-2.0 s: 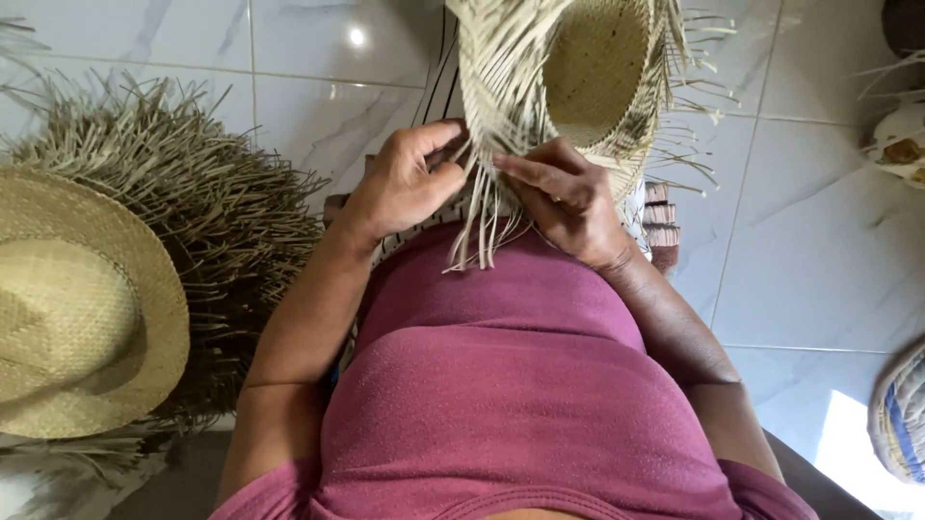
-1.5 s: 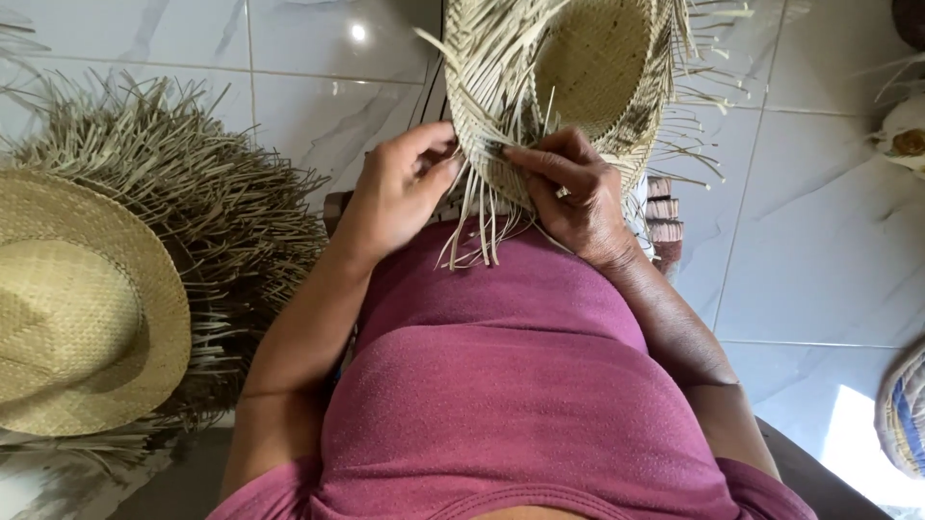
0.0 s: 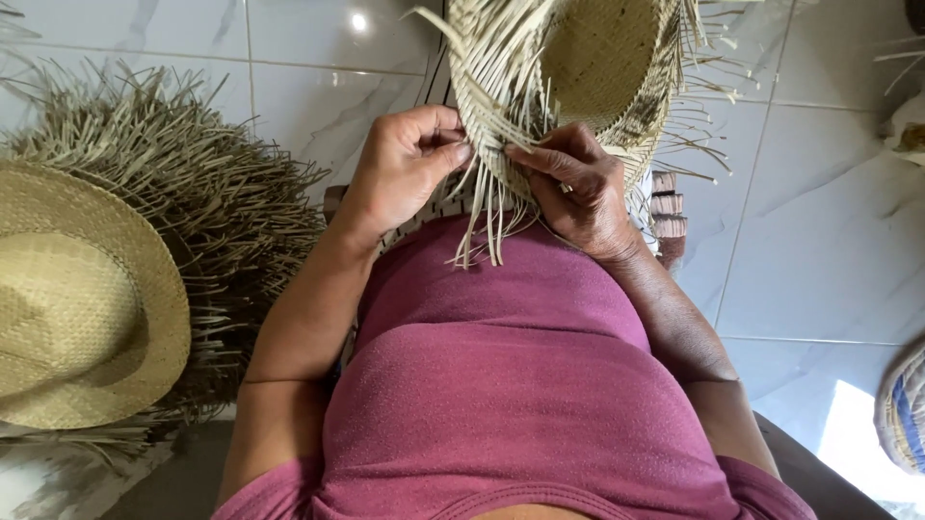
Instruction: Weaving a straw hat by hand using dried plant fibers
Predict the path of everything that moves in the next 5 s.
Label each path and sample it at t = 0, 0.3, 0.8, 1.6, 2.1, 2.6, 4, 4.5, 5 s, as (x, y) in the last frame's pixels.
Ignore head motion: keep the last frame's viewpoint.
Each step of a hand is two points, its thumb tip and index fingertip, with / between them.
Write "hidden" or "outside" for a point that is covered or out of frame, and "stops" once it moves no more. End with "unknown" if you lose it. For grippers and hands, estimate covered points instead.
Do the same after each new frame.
left hand: (464, 148)/(469, 131) (473, 141)/(472, 133) (477, 140)/(472, 132) (481, 147)/(472, 141) (484, 143)/(479, 134) (468, 147)/(473, 128) (464, 142)/(471, 120) (449, 161)/(461, 101) (433, 132)/(450, 118)
right hand: (531, 164)/(515, 146) (531, 164)/(515, 144) (535, 164)/(515, 150) (524, 168)/(519, 157) (528, 164)/(507, 149) (518, 163)/(500, 150) (511, 148)/(498, 140) (510, 133)/(505, 124) (508, 141)/(508, 135)

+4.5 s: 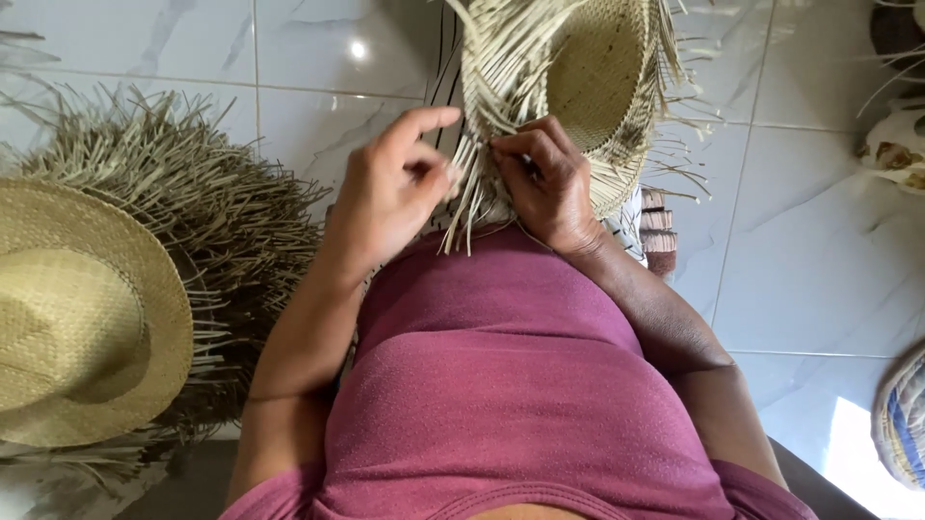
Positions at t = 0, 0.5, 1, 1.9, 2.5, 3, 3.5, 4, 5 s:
unfinished straw hat with loose fibers: (564, 101) (565, 101) (557, 102) (558, 93) (556, 92) (558, 83) (554, 80) (549, 69) (561, 78)
left hand: (446, 176)/(456, 121) (430, 150)/(446, 136) (448, 169)/(456, 166) (463, 144)/(460, 135) (471, 139)/(460, 131) (424, 123)/(413, 106) (469, 139)/(473, 150) (456, 129)/(461, 147) (449, 132)/(459, 140)
right hand: (502, 151)/(497, 143) (501, 158)/(500, 152) (497, 153)/(494, 146) (497, 156)/(495, 149) (493, 159)/(487, 150) (499, 149)/(486, 137) (494, 153)/(479, 142) (541, 195)/(504, 166) (557, 179)/(534, 150)

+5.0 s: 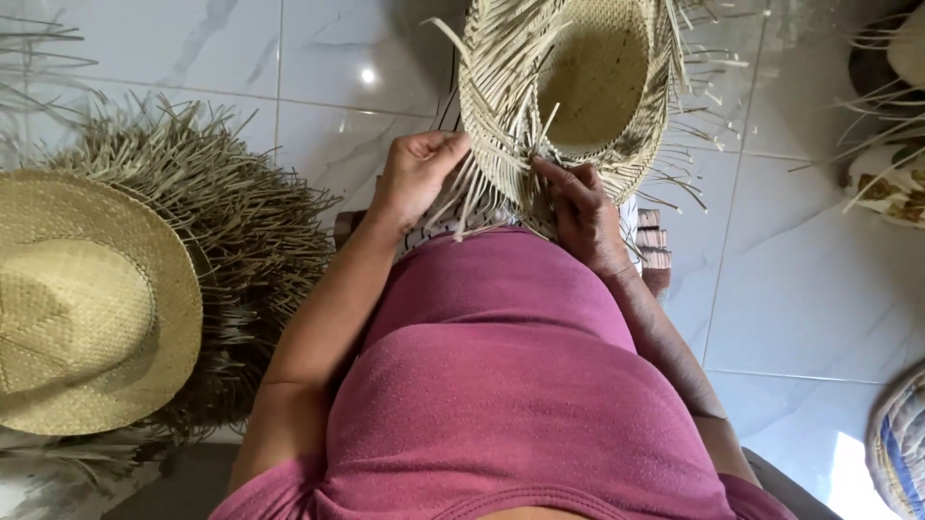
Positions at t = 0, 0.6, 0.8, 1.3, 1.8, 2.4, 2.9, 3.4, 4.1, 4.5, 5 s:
unfinished straw hat with loose fibers: (567, 98) (591, 93) (609, 85) (626, 75) (610, 83) stops
left hand: (462, 142)/(471, 151) (511, 164)/(509, 150) (540, 166)/(536, 140) (519, 173)/(515, 133) (504, 144)/(510, 146) (493, 160)/(517, 155) (495, 160)/(522, 147) (483, 164)/(501, 91) (499, 154)/(506, 136) (494, 164)/(504, 155) (500, 147)/(499, 148)
right hand: (560, 192)/(540, 163) (631, 183)/(615, 154) (636, 200)/(647, 167) (558, 184)/(537, 161) (555, 188)/(530, 165) (556, 193)/(537, 177) (545, 180)/(533, 170) (530, 169)/(527, 161) (536, 165)/(537, 160) (535, 168)/(534, 160) (527, 169)/(527, 166)

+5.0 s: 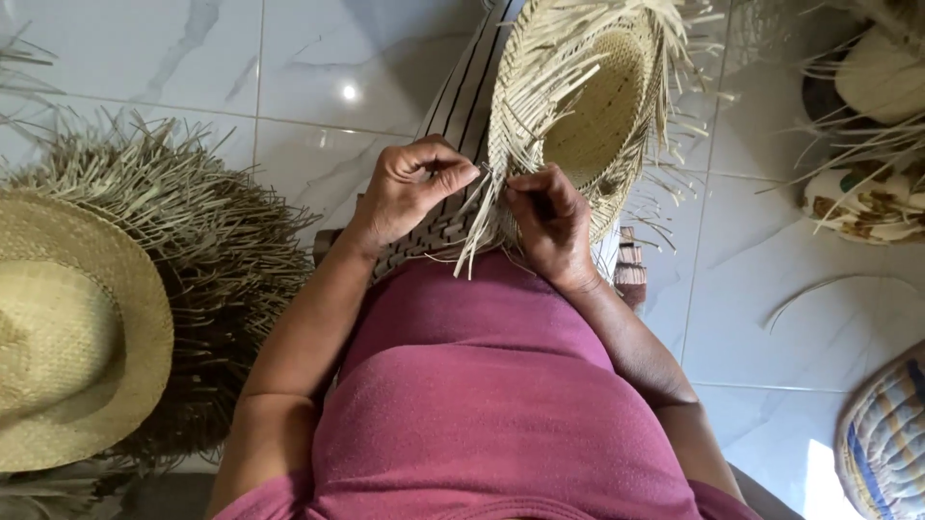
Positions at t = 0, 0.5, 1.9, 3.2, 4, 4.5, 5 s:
unfinished straw hat with loose fibers: (585, 113) (578, 112) (581, 113) (571, 111) (566, 116) (571, 132) (576, 130)
left hand: (478, 171)/(477, 172) (479, 169)/(482, 164) (482, 171)/(483, 163) (492, 176)/(495, 185) (475, 170)/(478, 173) (475, 164)/(476, 176) (479, 172)/(468, 190)
right hand: (504, 192)/(504, 189) (501, 192)/(500, 189) (502, 198)/(503, 191) (512, 206)/(491, 183) (546, 240)/(520, 209) (544, 245)/(519, 213) (546, 236)/(525, 209)

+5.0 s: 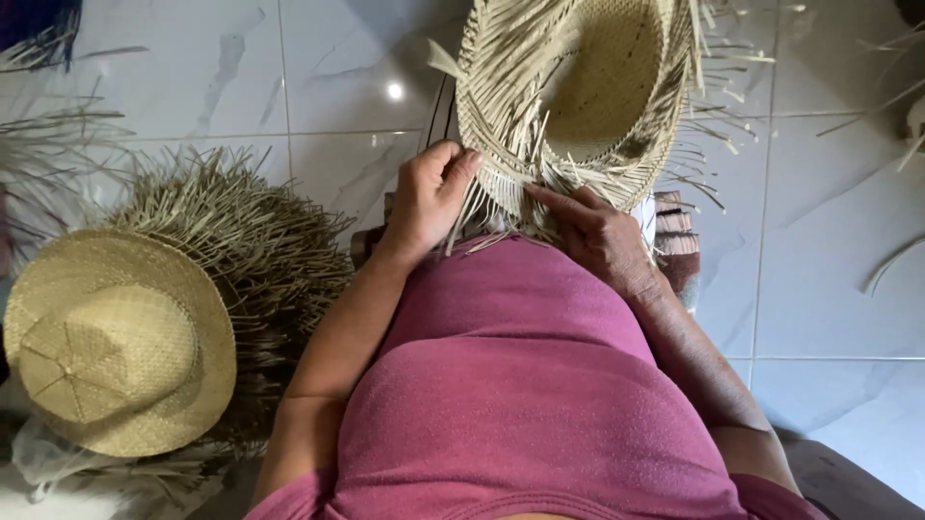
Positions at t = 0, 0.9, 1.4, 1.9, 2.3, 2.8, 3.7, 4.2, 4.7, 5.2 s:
left hand: (477, 159)/(470, 178) (485, 168)/(486, 148) (494, 164)/(490, 152) (482, 171)/(488, 158) (473, 176)/(482, 154) (473, 173)/(479, 145) (471, 202)/(479, 198) (467, 171)/(469, 168) (472, 165)/(472, 161) (472, 159)/(467, 148)
right hand: (557, 216)/(531, 191) (547, 190)/(518, 171) (542, 189)/(513, 173) (533, 194)/(510, 182) (524, 189)/(506, 180) (513, 180)/(504, 176) (504, 179)/(496, 172) (503, 183)/(497, 176) (503, 182)/(496, 174) (502, 178)/(488, 166)

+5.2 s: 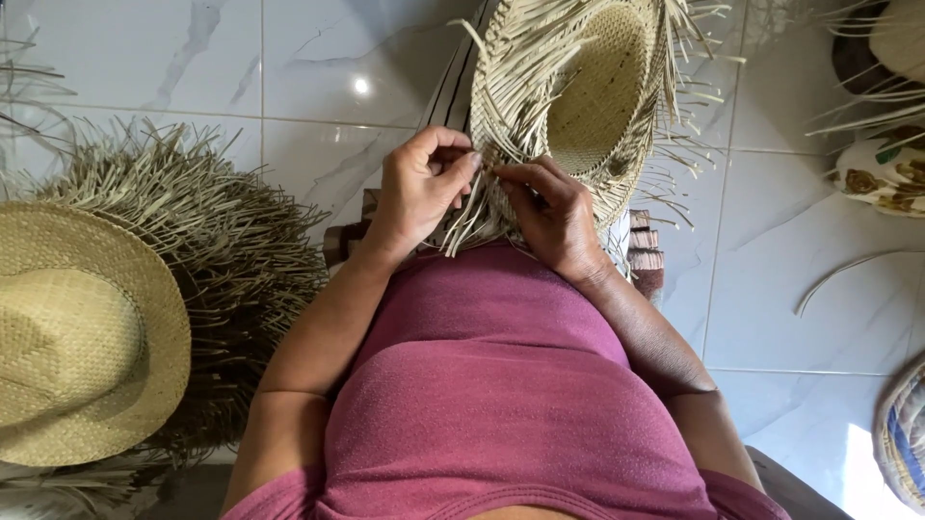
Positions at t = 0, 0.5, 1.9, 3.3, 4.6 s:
left hand: (475, 161)/(470, 149) (489, 161)/(494, 169) (468, 145)/(474, 157) (484, 155)/(483, 148) (472, 176)/(480, 165)
right hand: (505, 182)/(494, 169) (514, 186)/(490, 164) (539, 216)/(516, 193) (536, 197)/(511, 178) (523, 197)/(504, 183)

